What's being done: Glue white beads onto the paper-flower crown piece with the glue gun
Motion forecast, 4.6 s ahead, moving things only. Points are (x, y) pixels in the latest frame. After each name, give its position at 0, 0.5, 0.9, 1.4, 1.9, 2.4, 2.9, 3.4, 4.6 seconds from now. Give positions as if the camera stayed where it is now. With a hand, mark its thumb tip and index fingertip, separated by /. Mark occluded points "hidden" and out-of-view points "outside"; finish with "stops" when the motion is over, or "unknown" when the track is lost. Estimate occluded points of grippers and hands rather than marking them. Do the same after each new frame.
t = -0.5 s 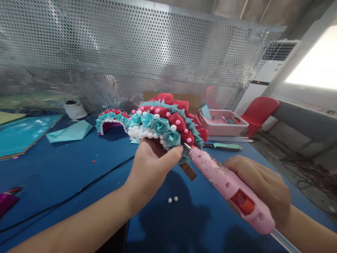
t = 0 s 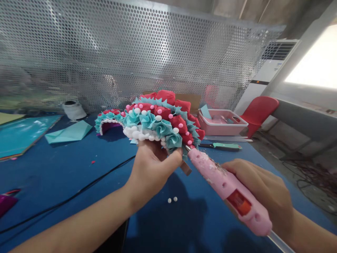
pink hot glue gun: (229, 188) (242, 179) (220, 178) (217, 170) stops
white bead: (175, 199) (175, 199) (175, 199) (175, 199) (177, 177) (176, 140) (176, 139) (174, 139) hidden
left hand: (185, 146)/(178, 141) (176, 135)/(171, 134) (174, 134)/(169, 132) (174, 134)/(164, 135) (175, 135)/(170, 131) (180, 141)/(181, 128) (179, 141)/(179, 127) (181, 139)/(180, 129) unknown
right hand: (226, 184)/(222, 177) (245, 176)/(232, 166) (234, 172)/(220, 170) (177, 201)/(173, 193) (192, 183)/(178, 184) (184, 139)/(177, 140) (183, 138)/(175, 137) (182, 137)/(177, 139) (217, 139)/(209, 137)

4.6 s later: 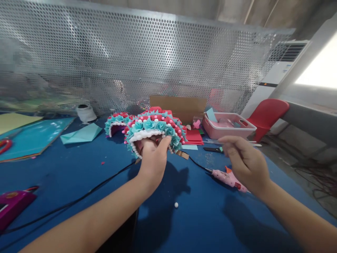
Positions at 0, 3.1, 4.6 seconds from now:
red and teal paper-flower crown piece: hidden (169, 126) (154, 125)
pink hot glue gun: (230, 180) (243, 170) hidden
right hand: (226, 144)/(218, 142) (237, 160)/(240, 161) unknown

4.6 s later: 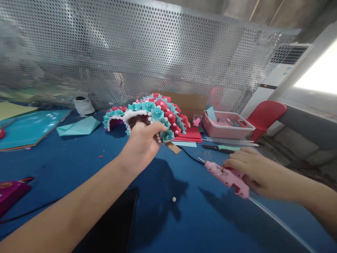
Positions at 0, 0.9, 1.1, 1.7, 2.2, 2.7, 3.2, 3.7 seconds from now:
red and teal paper-flower crown piece: (157, 118) (161, 119) (165, 121) (169, 119) (166, 118) stops
white bead: (174, 199) (173, 197) (191, 148) (196, 136) (184, 141) stops
left hand: (173, 125)/(157, 123) (174, 129)/(163, 122) (177, 131)/(169, 125) (187, 140)/(189, 120) (188, 145)/(195, 127) (189, 145)/(191, 126) (192, 148)/(195, 127) (193, 147)/(196, 130)

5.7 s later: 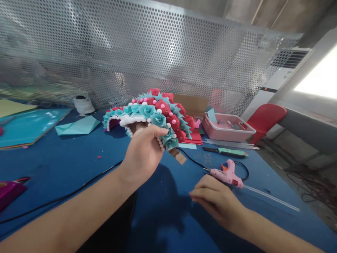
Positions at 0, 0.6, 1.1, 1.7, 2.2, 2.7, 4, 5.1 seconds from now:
red and teal paper-flower crown piece: (157, 117) (165, 138) (161, 148) (170, 147) (171, 138) (171, 140) (168, 134) (168, 136)
pink hot glue gun: (227, 176) (227, 176) (227, 176) (223, 177) (245, 174) (238, 166) (232, 154) (233, 160)
left hand: (169, 128)/(150, 126) (178, 146)/(168, 141) (175, 160)/(167, 150) (183, 163)/(175, 150) (174, 143)/(171, 131) (175, 143)/(169, 133) (176, 149)/(170, 137) (172, 143)/(166, 134)
right hand: (198, 197)/(191, 197) (198, 202)/(191, 202) (198, 202)/(195, 198) (230, 174)/(219, 169) (224, 171)/(223, 165) (218, 165)/(215, 161) (223, 163)/(217, 161) (225, 169)/(229, 171)

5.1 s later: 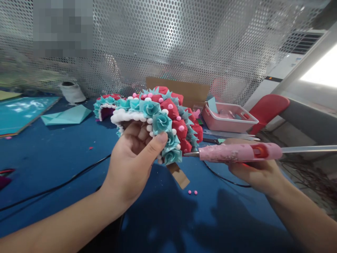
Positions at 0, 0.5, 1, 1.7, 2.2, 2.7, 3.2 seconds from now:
left hand: (166, 131)/(159, 121) (168, 133)/(162, 126) (169, 133)/(161, 128) (169, 133)/(160, 127) (169, 134)/(159, 131) (169, 132)/(162, 126) (168, 133)/(161, 130)
right hand: (229, 163)/(234, 165) (226, 159)/(220, 153) unknown

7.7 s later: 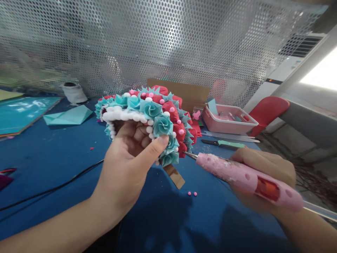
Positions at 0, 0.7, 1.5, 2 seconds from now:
red and teal paper-flower crown piece: (154, 122) (141, 108) (145, 115) (145, 115)
pink hot glue gun: (246, 180) (228, 184) (228, 173) (228, 173)
left hand: (167, 133)/(157, 115) (157, 121)/(145, 109) (161, 124)/(152, 117) (161, 124)/(151, 115)
right hand: (228, 167)/(234, 172) (237, 175)/(228, 173) (191, 189)/(184, 190) (191, 190)/(187, 192)

